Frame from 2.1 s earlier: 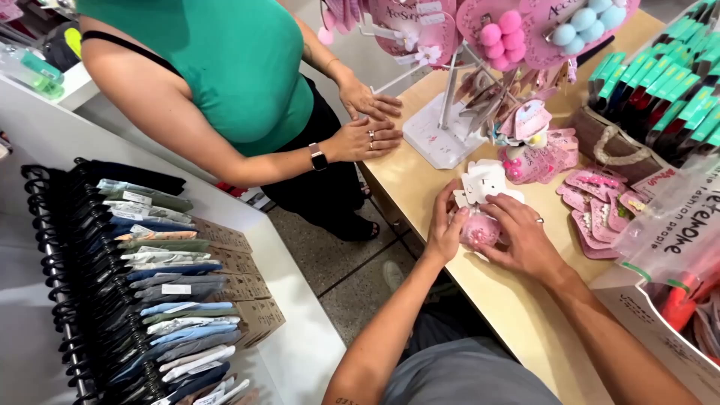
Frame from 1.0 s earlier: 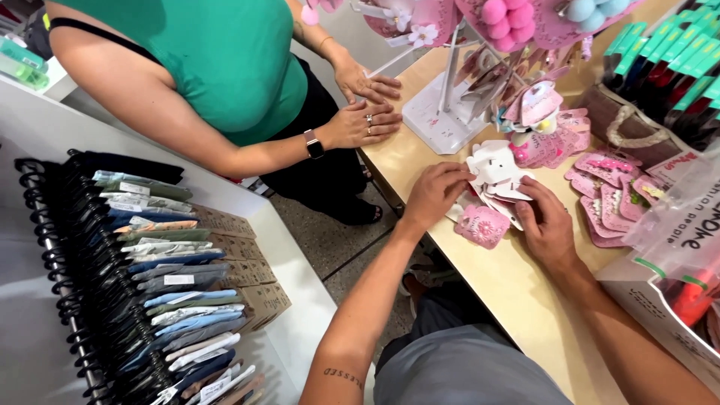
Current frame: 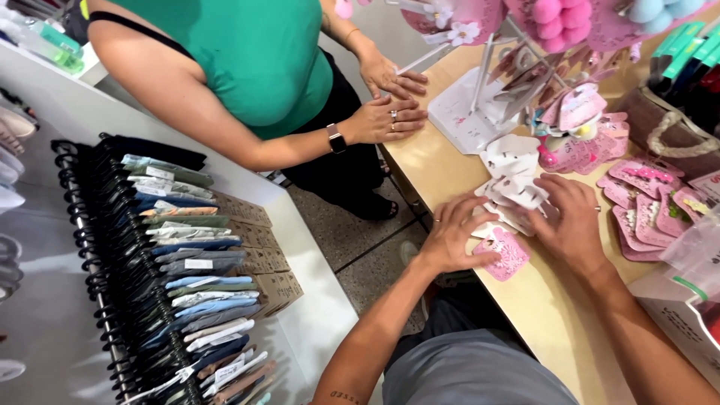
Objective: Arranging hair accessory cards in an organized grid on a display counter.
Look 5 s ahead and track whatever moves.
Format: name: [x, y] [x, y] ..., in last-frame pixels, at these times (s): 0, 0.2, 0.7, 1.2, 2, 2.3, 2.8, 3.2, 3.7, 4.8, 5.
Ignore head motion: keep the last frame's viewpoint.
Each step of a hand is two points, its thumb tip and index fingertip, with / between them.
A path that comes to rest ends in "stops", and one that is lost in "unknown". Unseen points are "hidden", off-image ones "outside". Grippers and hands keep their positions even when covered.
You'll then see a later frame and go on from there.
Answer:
pink card with magenta flower clips: hidden hidden [533, 186] [530, 194] [534, 194] [533, 192] [531, 191] [547, 189] [565, 191] [574, 302] [574, 302]
stack of pink flower clip cards: [514, 197] [504, 197] [519, 218] [525, 226] [525, 226] [525, 226] [513, 222] [520, 218] [523, 214] [521, 212] [517, 212]
left hand: [496, 259]/[497, 216] [492, 271]/[503, 219] [494, 258]/[498, 227] [489, 214]/[481, 199] [423, 91]/[419, 92] [424, 118]/[432, 138] [500, 216]/[498, 180] [503, 218]/[498, 181] [501, 221]/[500, 185] [508, 230]/[500, 190] [511, 232]/[499, 190]
right hand: [526, 208]/[534, 183] [503, 218]/[508, 189] [552, 177]/[569, 166] [576, 196]/[583, 184] [578, 200]/[574, 202] [567, 199]/[564, 194] [530, 210]/[549, 189] [549, 207]/[563, 193] [580, 201]/[585, 193] [532, 245]/[539, 229] [541, 244]/[543, 233]

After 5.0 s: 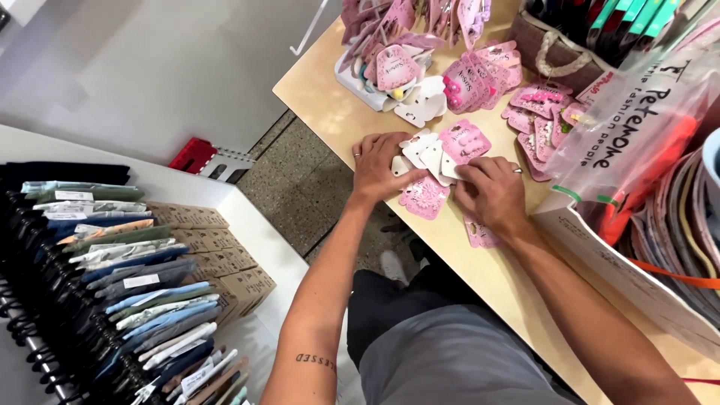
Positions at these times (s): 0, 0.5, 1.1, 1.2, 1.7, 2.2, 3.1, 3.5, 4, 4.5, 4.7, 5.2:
pink card with pale flower clips: [424, 197] [424, 197] [424, 197] [424, 197] hidden hidden hidden hidden [442, 192] [446, 204] stops
stack of pink flower clip cards: [430, 155] [447, 153] [453, 152] [448, 156] [434, 176] [440, 191] [448, 205] [453, 206] [490, 274] [483, 310] [485, 297] [501, 232]
white-backed card with magenta flower clips: [401, 166] [401, 166] [401, 166] [401, 166] [401, 166] [401, 166] [401, 166] [401, 166] [401, 166] [426, 164] [410, 149] [446, 197]
left hand: [428, 176]/[410, 137] [442, 165]/[427, 130] [436, 146]/[431, 126] [428, 149]/[424, 130] [396, 165]/[389, 146] [428, 176]/[424, 147] [452, 198]/[443, 167] [464, 194]/[460, 169] [435, 211]/[415, 182] [414, 174]/[408, 168] [398, 161]/[397, 154] [425, 189]/[434, 194]
right hand: [459, 182]/[459, 171] [465, 178]/[465, 167] [482, 156]/[485, 147] [485, 158]/[481, 151] [489, 166]/[493, 158] [456, 189]/[452, 180] [477, 195]/[455, 175] [467, 210]/[462, 184] [505, 274]/[498, 254] [496, 310]/[486, 295] [496, 296]/[490, 279] [521, 232]/[512, 207]

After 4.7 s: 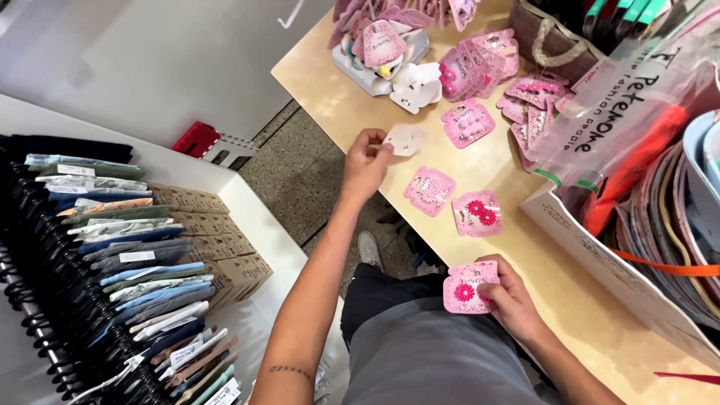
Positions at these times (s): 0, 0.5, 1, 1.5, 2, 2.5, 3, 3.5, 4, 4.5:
stack of pink flower clip cards: [470, 289] [487, 224] [471, 226] [468, 217] [468, 216] [474, 209] [473, 209] [477, 225] stops
white-backed card with magenta flower clips: [404, 139] [428, 187] [434, 201] hidden hidden hidden hidden hidden hidden hidden
left hand: [389, 149]/[388, 142] [411, 176]/[421, 182] [431, 195]/[445, 175] [462, 211]/[462, 178] [459, 205]/[456, 177] [446, 201]/[469, 187] [446, 197]/[449, 177] [447, 190]/[449, 179] [452, 199]/[453, 181] [451, 197]/[451, 180]
right hand: [481, 288]/[476, 271] [507, 224]/[500, 199] [487, 232]/[482, 197] [478, 217]/[488, 172] [478, 219]/[490, 174] [493, 207]/[488, 177] [492, 206]/[481, 177] [496, 227]/[490, 202] [494, 222]/[496, 204] [490, 224]/[492, 207]

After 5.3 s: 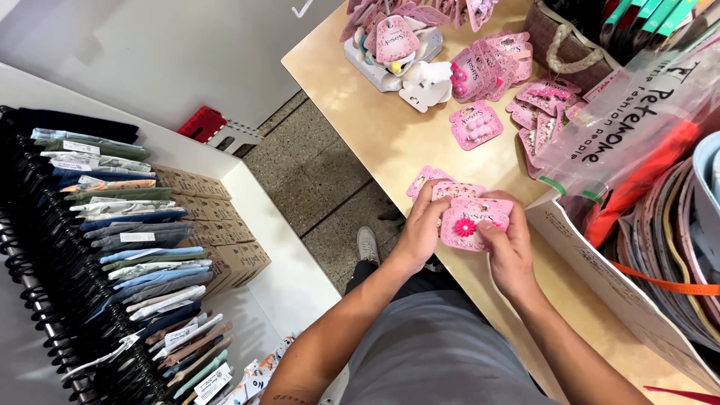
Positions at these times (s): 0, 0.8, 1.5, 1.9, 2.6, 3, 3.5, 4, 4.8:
pink card with pale flower clips: [426, 183] [426, 183] [426, 183] [436, 188] [449, 209] [432, 180] stops
stack of pink flower clip cards: [472, 223] [466, 221] [469, 224] [491, 249] [496, 261] [501, 250] [494, 244] stops
pink card with cream clips: hidden hidden hidden hidden hidden hidden hidden [472, 215] [449, 194]
left hand: [448, 200]/[457, 185] [462, 208]/[462, 191] [465, 211]/[472, 199] [440, 198]/[424, 172] [449, 227]/[447, 190] [430, 197]/[416, 157] [477, 230]/[479, 220] [460, 215]/[465, 214] [428, 183]/[430, 170]
right hand: [488, 221]/[491, 195] [484, 224]/[491, 189] [480, 225]/[484, 193] [496, 243]/[499, 224] [497, 259]/[503, 228] [511, 245]/[511, 220] [505, 238]/[508, 211] [501, 234]/[502, 210] [504, 239]/[503, 224]

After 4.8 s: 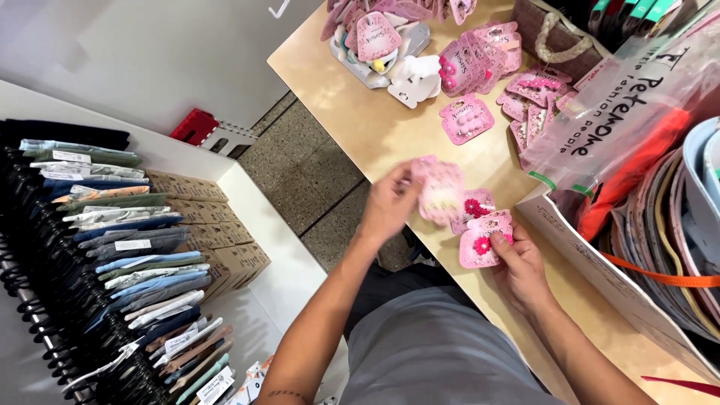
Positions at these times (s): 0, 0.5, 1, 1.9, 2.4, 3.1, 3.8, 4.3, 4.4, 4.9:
pink card with magenta flower clips: [475, 209] [475, 209] [475, 209] [475, 209] [475, 209] [475, 209] [475, 209] [475, 209] [475, 209] [452, 191]
stack of pink flower clip cards: [485, 240] [491, 235] [478, 212] [471, 195] [464, 197] [466, 198] [454, 219] [464, 238] [469, 238] [475, 241]
pink card with cream clips: [439, 191] [393, 146] [374, 157] stops
pink card with magenta flower clips: hidden hidden hidden hidden hidden hidden [461, 199] [392, 151] [393, 150] [398, 144]
left hand: [419, 181]/[421, 167] [384, 139]/[359, 110] [441, 202]/[434, 165] [437, 192]/[429, 167] [450, 198]/[447, 190] [443, 183]/[449, 184] [445, 188]/[442, 170] [386, 133]/[379, 116] [391, 136]/[383, 113] [446, 225]/[453, 204]
right hand: [498, 233]/[497, 219] [509, 226]/[498, 213] [483, 211]/[488, 198] [481, 191]/[484, 177] [476, 205]/[487, 185] [473, 219]/[493, 202] [471, 236]/[476, 230] [485, 236]/[483, 231] [494, 230]/[489, 226] [497, 228]/[489, 230]

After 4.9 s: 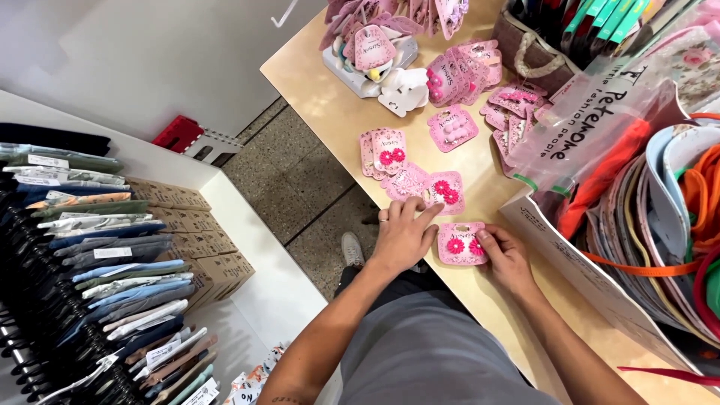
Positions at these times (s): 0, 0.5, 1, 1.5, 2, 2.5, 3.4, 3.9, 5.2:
pink card with pearl clips: [451, 128] [451, 128] [455, 137] [454, 179] [453, 185] stops
pink card with magenta flower clips: [443, 192] [460, 220] [454, 220] [454, 220] [454, 220] [454, 220] [454, 220] [454, 220] hidden
stack of pink flower clip cards: [462, 244] [465, 250] [461, 244] [460, 241] [461, 245] [461, 247] [459, 246] [460, 245] [447, 233]
white-backed hair clip cards: [404, 91] [404, 91] [404, 91] [404, 91] [405, 89] [403, 82] [421, 79] [412, 84] [315, 159]
left hand: [435, 229]/[441, 208] [442, 226]/[445, 223] [454, 183]/[458, 159] [455, 213]/[451, 202] [432, 127]/[422, 127] [414, 117]/[414, 94] [414, 97]/[411, 71] [386, 171]/[379, 152] [291, 149]/[294, 132]
right hand: [483, 231]/[475, 233] [484, 237]/[481, 220] [475, 237]/[485, 218] [453, 260]/[463, 231] [451, 264]/[463, 231] [453, 263]/[464, 232] [451, 263]/[464, 235] [448, 261]/[467, 229] [441, 244]/[444, 224]

